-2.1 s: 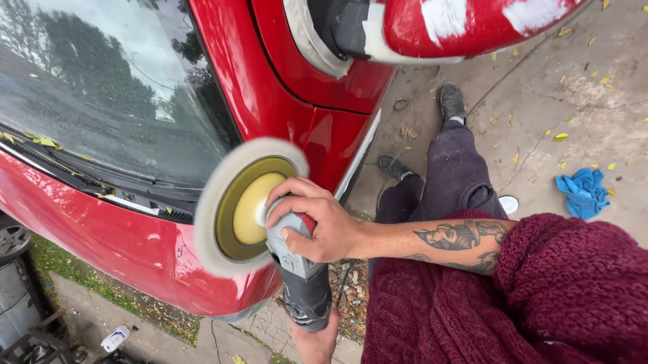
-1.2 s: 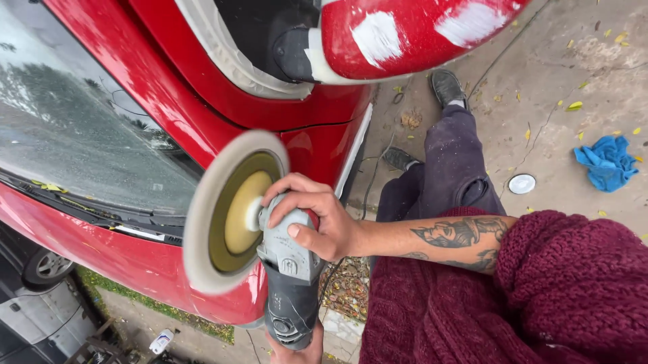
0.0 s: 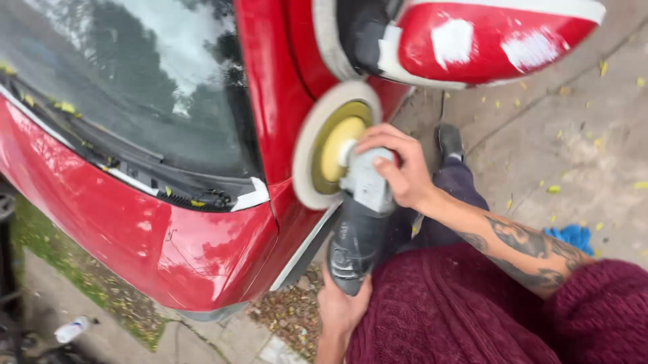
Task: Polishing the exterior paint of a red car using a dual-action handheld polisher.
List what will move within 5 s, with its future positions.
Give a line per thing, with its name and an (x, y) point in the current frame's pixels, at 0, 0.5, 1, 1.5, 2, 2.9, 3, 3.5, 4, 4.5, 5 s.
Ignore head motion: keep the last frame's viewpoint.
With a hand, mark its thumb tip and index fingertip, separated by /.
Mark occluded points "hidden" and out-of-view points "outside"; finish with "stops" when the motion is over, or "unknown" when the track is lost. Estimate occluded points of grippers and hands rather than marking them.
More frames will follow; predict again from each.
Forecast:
handheld polisher with white and yellow pad: (354, 182) (379, 179) (356, 220) (403, 160) (356, 230) (371, 205) (359, 215) (378, 159) (351, 198) (352, 209) (337, 110)
left hand: (364, 275)/(326, 253) (438, 238)/(388, 233) (461, 238)/(420, 247) (508, 213)/(450, 211) (472, 253)/(426, 261) (465, 234)/(416, 253) (460, 238)/(413, 260) (482, 208)/(419, 215) (466, 219)/(413, 230) (470, 224)/(421, 234) (493, 186)/(412, 176)
right hand: (376, 163)/(360, 151) (373, 171)/(362, 170) (327, 239)/(320, 232) (363, 169)/(359, 161) (313, 239)/(310, 232) (351, 205)/(345, 200) (339, 221)/(332, 217) (351, 169)/(343, 164) (319, 218)/(312, 213) (313, 230)/(306, 220) (244, 116)/(238, 92)

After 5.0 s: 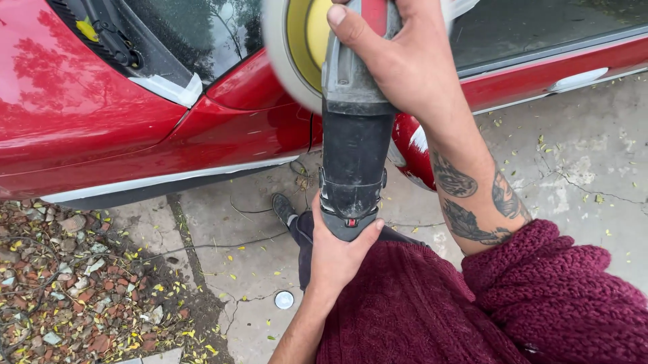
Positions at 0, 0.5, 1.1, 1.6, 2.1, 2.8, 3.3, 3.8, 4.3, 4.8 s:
handheld polisher with white and yellow pad: (356, 91) (220, 169) (274, 199) (280, 187) (285, 183) (252, 191) (281, 184) (258, 191) (246, 205) (271, 155)
left hand: (377, 222)/(330, 184) (285, 257)/(247, 244) (228, 268)/(199, 256) (199, 233)/(206, 213) (204, 220)/(213, 201) (191, 240)/(189, 225) (216, 227)/(215, 210) (215, 253)/(202, 238) (269, 292)/(239, 273) (237, 243)/(199, 199)
right hand: (332, 20)/(338, 3) (177, 157)/(189, 135) (329, 160)/(305, 153) (319, 168)/(299, 164) (331, 174)/(314, 171) (330, 175)/(314, 173) (290, 163)/(275, 163) (274, 160)/(261, 162) (249, 189)/(255, 148) (309, 142)/(307, 120)

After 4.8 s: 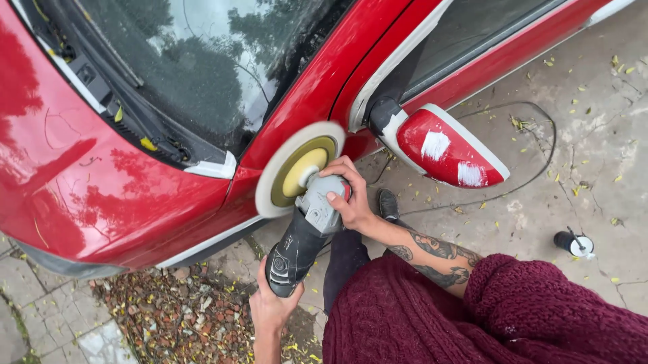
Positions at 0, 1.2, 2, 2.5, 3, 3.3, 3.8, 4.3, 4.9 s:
handheld polisher with white and yellow pad: (306, 207) (293, 150) (270, 204) (370, 59) (342, 88) (312, 187) (321, 146) (280, 93) (344, 224)
left hand: (301, 283)/(262, 255) (313, 267)/(289, 233) (317, 283)/(313, 285) (376, 195)/(353, 173) (324, 221)/(288, 181) (321, 276)/(284, 254) (317, 254)/(272, 226) (315, 223)/(276, 188) (387, 279)/(351, 271)
right hand: (329, 198)/(324, 176) (260, 136)/(265, 118) (239, 204)/(238, 188) outside (369, 45)/(359, 26) (338, 187)/(338, 168) (362, 149)/(368, 126) unknown

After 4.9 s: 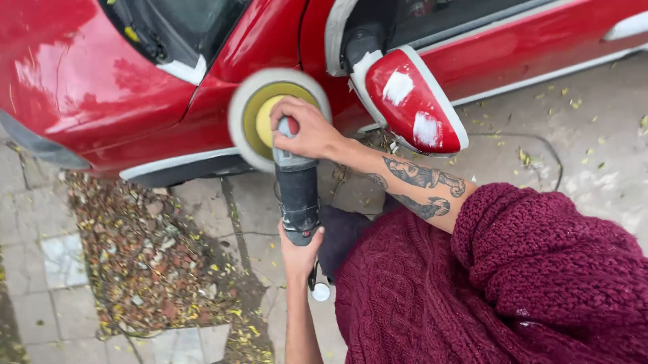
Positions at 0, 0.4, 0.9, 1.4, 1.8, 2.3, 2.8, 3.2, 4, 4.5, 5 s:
handheld polisher with white and yellow pad: (291, 154) (318, 214) (366, 231) (354, 178) (347, 166) (372, 165) (339, 126) (387, 160) (291, 144) (300, 93) (305, 93)
left hand: (321, 230)/(290, 214) (340, 288)/(309, 261) (330, 334)/(304, 268) (307, 294)/(274, 228) (279, 274)/(262, 208) (285, 268)/(281, 204) (271, 244)/(268, 195) (296, 261)/(302, 198) (246, 265)/(231, 209) (230, 229)/(188, 147) (237, 232)/(190, 154)
right hand: (276, 141)/(276, 129) (298, 206)/(298, 196) (363, 214)/(370, 201) (370, 139)/(381, 127) (370, 126)/(383, 116) (396, 125)/(406, 115) (350, 83)/(365, 60) (409, 121)/(424, 102) (286, 82)/(301, 69) (354, 49)/(362, 39) (361, 43)/(361, 35)

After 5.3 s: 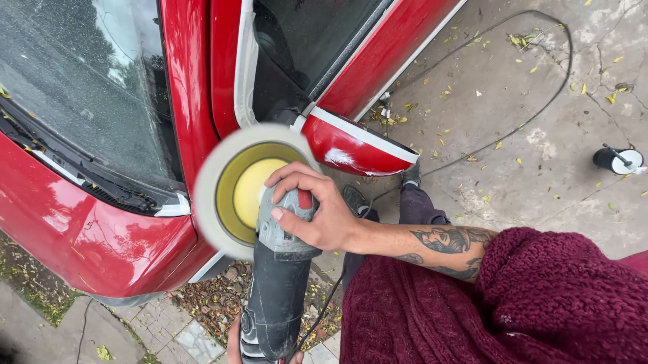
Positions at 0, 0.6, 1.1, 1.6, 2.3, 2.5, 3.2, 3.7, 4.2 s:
handheld polisher with white and yellow pad: (275, 238) (268, 221) (307, 250) (336, 256) (331, 250) (344, 246) (332, 241) (295, 232) (360, 250)
left hand: (298, 348)/(240, 313) (293, 330)/(230, 296) (331, 347)/(287, 305) (345, 346)/(315, 297) (331, 331)/(305, 282) (333, 326)/(309, 274) (321, 329)/(301, 270) (303, 318)/(294, 281) (339, 347)/(316, 275)
right hand: (279, 213)/(279, 200) (274, 193)/(273, 178) (284, 239)/(288, 228) (310, 250)/(314, 237) (314, 251)/(318, 241) (330, 244)/(335, 235) (327, 240)/(330, 209) (286, 196)/(286, 174) (378, 219)/(368, 196)

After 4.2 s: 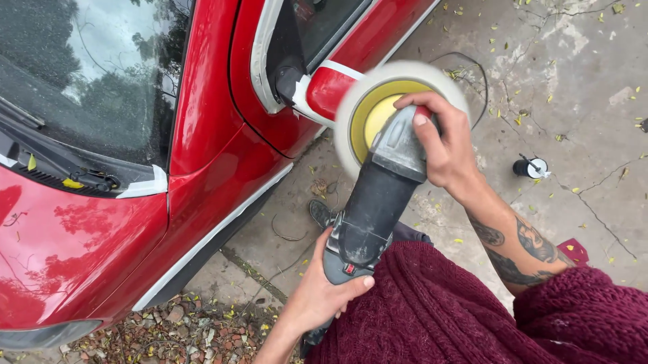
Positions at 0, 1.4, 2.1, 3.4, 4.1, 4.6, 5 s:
handheld polisher with white and yellow pad: (390, 167) (317, 158) (353, 185) (325, 196) (366, 207) (309, 192) (378, 205)
left hand: (370, 279)/(329, 222) (320, 257)/(300, 218) (342, 279)/(317, 231) (324, 282)/(291, 243) (360, 282)/(326, 244) (330, 276)/(285, 248) (362, 285)/(327, 241)
right hand: (417, 117)/(401, 104) (315, 122)/(310, 107) (357, 170)/(352, 154) (328, 187)/(324, 172) (382, 200)/(381, 187) (318, 185)/(311, 170) (401, 192)/(399, 179)

